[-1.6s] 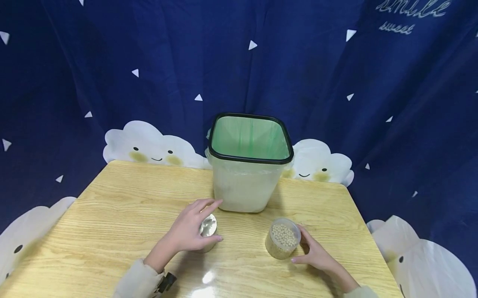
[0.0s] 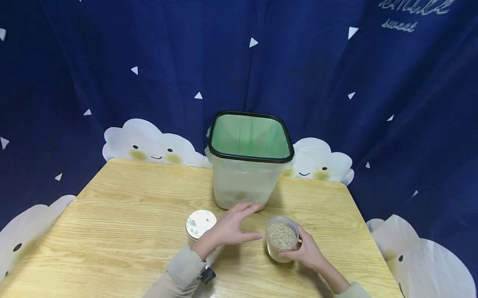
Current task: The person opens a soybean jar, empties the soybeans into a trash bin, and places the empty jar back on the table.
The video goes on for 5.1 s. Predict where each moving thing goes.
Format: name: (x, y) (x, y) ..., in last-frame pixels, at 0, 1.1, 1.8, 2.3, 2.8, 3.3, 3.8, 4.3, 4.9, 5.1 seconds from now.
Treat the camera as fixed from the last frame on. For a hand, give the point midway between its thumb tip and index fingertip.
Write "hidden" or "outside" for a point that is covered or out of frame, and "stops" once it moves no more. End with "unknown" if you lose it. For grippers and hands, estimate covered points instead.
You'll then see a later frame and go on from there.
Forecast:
clear round plastic lid: (282, 233) (275, 239) (273, 237) (271, 237) (270, 239) (268, 235) (269, 238) stops
left hand: (264, 219) (281, 239) (279, 237) (278, 237) (278, 243) (275, 235) (273, 241) (276, 233) (276, 235) (276, 243)
right hand: (284, 236) (279, 242) (277, 242) stops

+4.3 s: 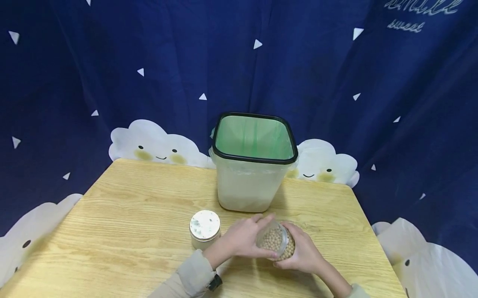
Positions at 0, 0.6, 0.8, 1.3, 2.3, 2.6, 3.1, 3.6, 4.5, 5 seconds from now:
clear plastic jar: (279, 243) (279, 243) (281, 244) (282, 241) (307, 235) (308, 233) (311, 233) (313, 229) (314, 225) (318, 218)
clear round plastic lid: (272, 238) (273, 238) (274, 239) (274, 236) (256, 238) (255, 242) (251, 247) stops
left hand: (279, 234) (280, 237) (279, 245) (280, 232) (261, 236) (260, 239) (258, 232) (256, 218) (236, 166) (226, 140)
right hand: (278, 242) (278, 241) (278, 242) (279, 239) (306, 235) (308, 232) (310, 231) (313, 228) (314, 224) (318, 216)

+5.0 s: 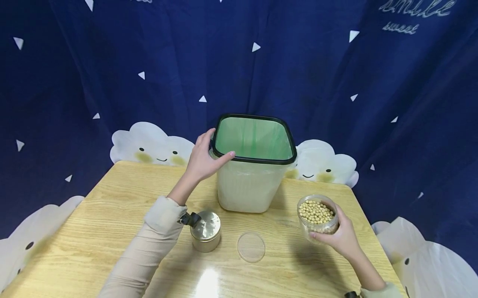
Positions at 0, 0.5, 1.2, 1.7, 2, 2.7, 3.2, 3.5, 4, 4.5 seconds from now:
clear plastic jar: (317, 217) (322, 197) (326, 159) (317, 141) (308, 133) (295, 122) (291, 119) (289, 117) (284, 120) (280, 124)
right hand: (317, 215) (323, 196) (327, 154) (317, 137) (309, 130) (296, 123) (293, 119) (292, 117) (287, 120) (282, 124)

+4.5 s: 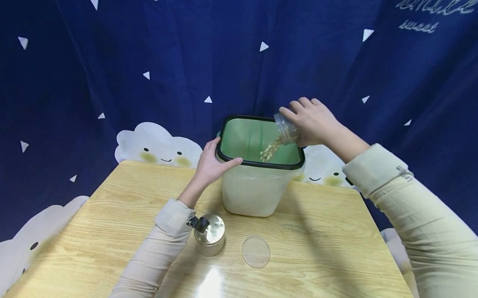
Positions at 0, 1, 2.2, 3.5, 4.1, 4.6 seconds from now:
clear plastic jar: (288, 127) (284, 130) (288, 124) (306, 140) (322, 158) (326, 176)
right hand: (290, 126) (286, 128) (289, 128) (308, 142) (324, 160) (327, 176)

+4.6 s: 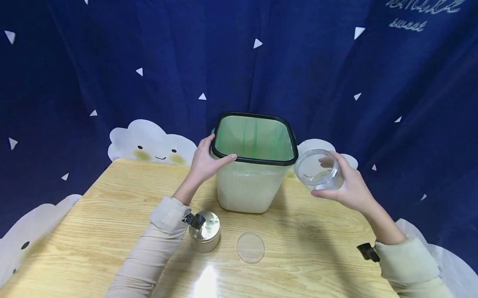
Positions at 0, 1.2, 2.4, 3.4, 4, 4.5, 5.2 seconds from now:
clear plastic jar: (319, 171) (300, 219) (297, 234) (301, 237) stops
right hand: (319, 172) (301, 214) (298, 230) (314, 228) (310, 221) (302, 218) (275, 217)

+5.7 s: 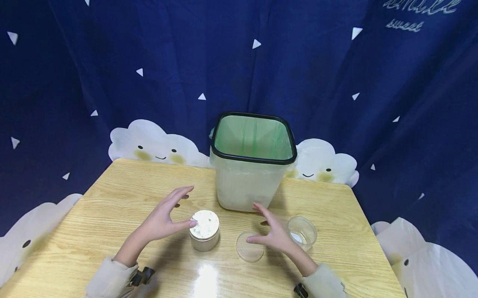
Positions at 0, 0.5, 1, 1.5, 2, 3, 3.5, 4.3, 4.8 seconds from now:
jar with shiny metal lid: (204, 231) (204, 231) (204, 231) (204, 231) (205, 230) (208, 229) (212, 227) (216, 230) (215, 231)
left hand: (197, 204) (197, 208) (195, 210) (195, 213) (195, 213) (198, 210) (203, 213) (216, 229) (217, 230)
right hand: (253, 220) (235, 224) (223, 224) (214, 227) (208, 229) (208, 227) (215, 227) (216, 232) (216, 234)

